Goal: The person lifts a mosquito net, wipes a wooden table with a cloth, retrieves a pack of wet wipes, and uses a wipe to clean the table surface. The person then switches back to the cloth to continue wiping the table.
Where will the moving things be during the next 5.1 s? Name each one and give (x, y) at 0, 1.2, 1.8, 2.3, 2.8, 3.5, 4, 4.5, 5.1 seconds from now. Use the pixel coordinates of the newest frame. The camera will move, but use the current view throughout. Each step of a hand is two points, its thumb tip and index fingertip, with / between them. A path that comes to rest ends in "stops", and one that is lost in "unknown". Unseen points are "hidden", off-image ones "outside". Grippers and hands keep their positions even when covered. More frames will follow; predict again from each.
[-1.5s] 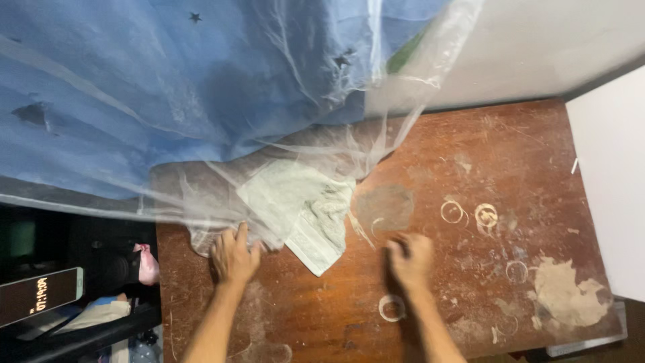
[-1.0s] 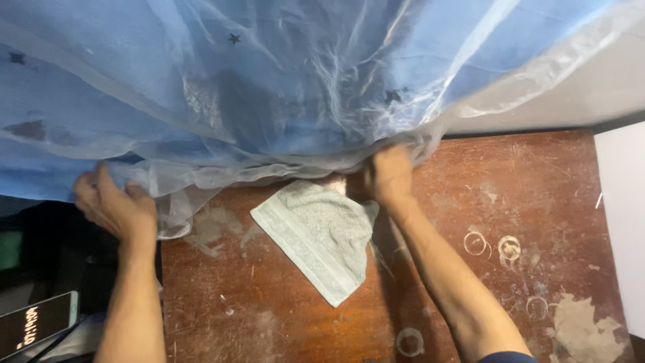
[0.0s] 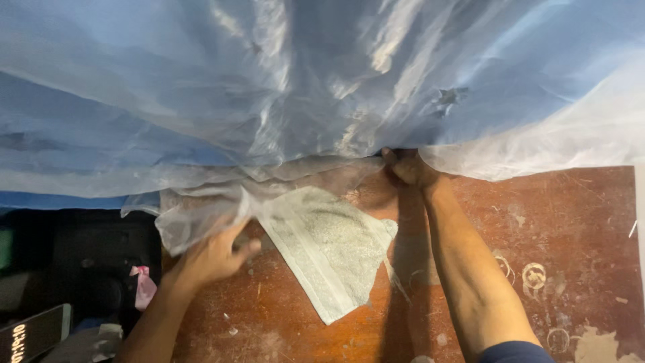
blue curtain with sheer mosquito net: (302, 89) (269, 86) (266, 93) (309, 93) (339, 87) (355, 85) (339, 75) (348, 56) (303, 54)
left hand: (248, 232)/(246, 208) (149, 156)/(148, 156) (206, 188)/(198, 166) (175, 174)/(163, 159) (139, 169)/(132, 167) (368, 203)/(366, 184) (424, 185)/(422, 159) (423, 159)/(415, 146) (376, 133)/(368, 123)
right hand: (380, 152)/(384, 139) (307, 188)/(312, 169) (268, 157)/(281, 148) (350, 192)/(358, 176) (360, 197)/(368, 181) (535, 145)/(521, 158) (624, 128)/(626, 138) (513, 152)/(514, 143) (468, 136)/(467, 135)

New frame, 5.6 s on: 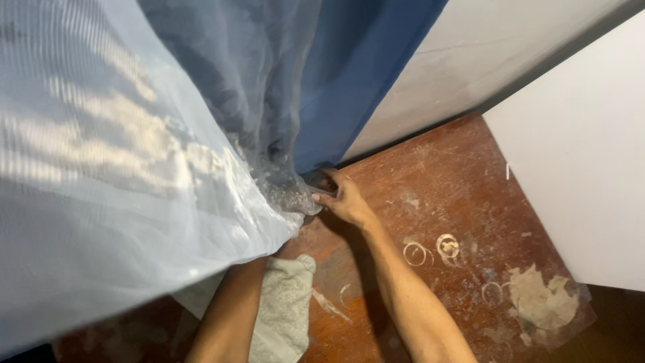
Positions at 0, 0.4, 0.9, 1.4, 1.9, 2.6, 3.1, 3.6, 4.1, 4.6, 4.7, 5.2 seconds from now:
blue curtain with sheer mosquito net: (176, 131) (192, 146) (182, 172) (205, 175) (180, 195) (161, 205) (160, 206) (184, 194) (200, 184) (192, 203) (188, 204) (185, 206)
left hand: (273, 196)/(267, 187) (254, 228)/(246, 214) (167, 308)/(160, 282) (114, 318)/(107, 313) (71, 335)/(67, 335) (50, 325)/(44, 333) outside outside (81, 353)/(60, 358) (84, 346)/(86, 347) (76, 348)/(76, 348) (63, 347)/(55, 347)
right hand: (318, 200)/(322, 178) (339, 192)/(337, 191) (332, 223)/(336, 210) (316, 196)/(320, 189) (183, 291)/(187, 266) (248, 290)/(246, 268) (251, 287)/(249, 265) (268, 259)/(278, 231) (278, 222)/(293, 199) (291, 190)/(303, 179) (301, 179)/(313, 170) (331, 155)/(340, 150)

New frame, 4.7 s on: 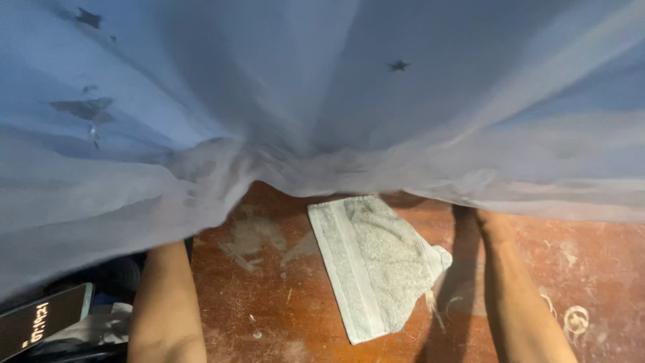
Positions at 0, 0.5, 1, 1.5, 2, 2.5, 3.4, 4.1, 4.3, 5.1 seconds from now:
blue curtain with sheer mosquito net: (312, 101) (308, 101) (306, 98) (323, 92) (331, 105) (476, 143) stops
pale green cloth: (375, 262) (375, 262) (375, 262) (375, 262) (376, 273) (354, 231) outside outside outside outside
left hand: (180, 168)/(172, 164) (175, 161)/(161, 153) (177, 197)/(145, 179) (220, 223)/(199, 187) (182, 185)/(162, 182) outside/(163, 354) outside outside outside outside
right hand: (474, 170)/(486, 168) (523, 169)/(530, 170) (534, 190)/(535, 188) (511, 185)/(509, 186) (365, 294)/(371, 258) (335, 213)/(355, 184) outside outside outside outside/(559, 362)

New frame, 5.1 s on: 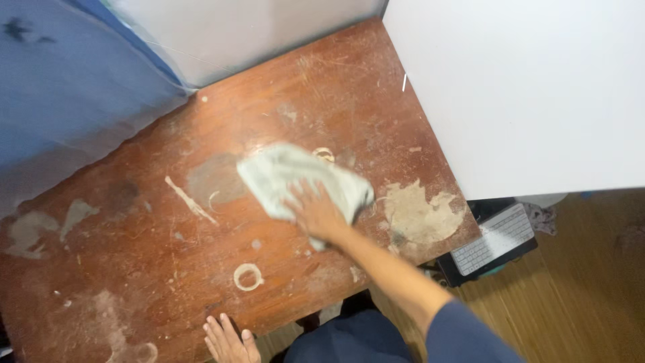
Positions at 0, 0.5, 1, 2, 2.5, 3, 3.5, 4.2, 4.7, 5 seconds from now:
pale green cloth: (302, 188) (385, 88) (461, 301) (259, 150) (353, 58) (388, 72) (471, 233) (323, 249) (393, 230) (324, 263)
left hand: (245, 329)/(223, 315) (245, 318)/(223, 306) (245, 322)/(223, 313) (274, 320)/(254, 302) (341, 215)/(324, 188) (343, 221)/(327, 194) (339, 240)/(327, 213) (297, 346)/(282, 315) outside/(251, 339) outside/(247, 343)
right hand: (291, 219)/(283, 197) (370, 102)/(379, 80) (477, 278)/(480, 273) (271, 171)/(268, 145) (316, 79)/(323, 50) (366, 76)/(385, 52) (459, 243)/(471, 235) (334, 268)/(334, 249) (354, 263)/(351, 244) (313, 294)/(303, 274)

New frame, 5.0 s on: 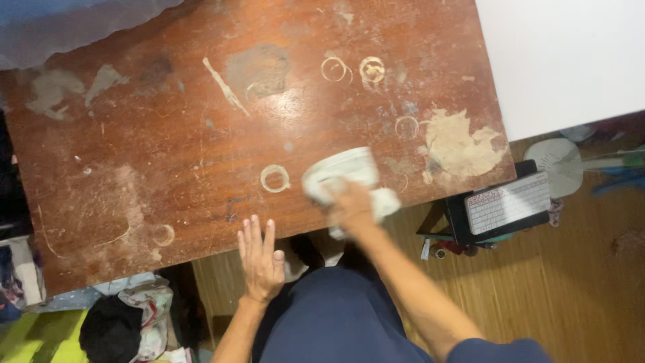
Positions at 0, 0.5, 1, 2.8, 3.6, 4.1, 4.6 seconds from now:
pale green cloth: (348, 186) (298, 191) (300, 202) (151, 321) (175, 224) (131, 344) (137, 301)
left hand: (278, 252)/(267, 223) (270, 239)/(258, 212) (312, 232)/(304, 203) (124, 330)/(104, 346) (166, 350)/(117, 312) outside/(90, 358) outside
right hand: (338, 202)/(333, 180) (280, 221)/(273, 197) (303, 231)/(304, 206) unknown

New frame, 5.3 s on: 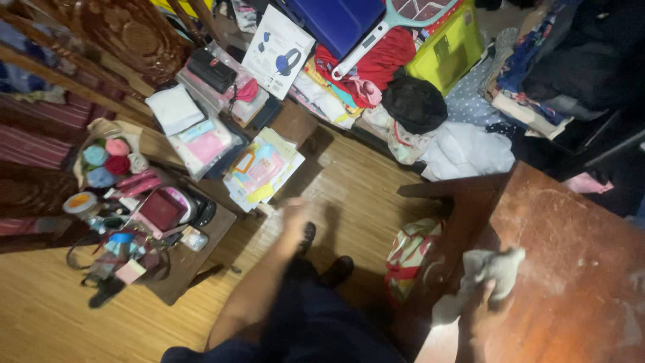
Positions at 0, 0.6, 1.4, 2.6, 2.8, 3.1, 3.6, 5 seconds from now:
pale green cloth: (484, 280) (505, 302) (489, 302) (577, 295) stops
pink and blue wet wipes pack: (265, 169) (261, 160) (271, 197) outside outside outside outside outside
left hand: (312, 207)/(314, 206) (251, 171)/(251, 174) (261, 206)/(265, 198) outside outside outside outside outside
right hand: (492, 287)/(502, 279) (500, 305)/(519, 299) (498, 297)/(516, 297) outside outside outside outside outside

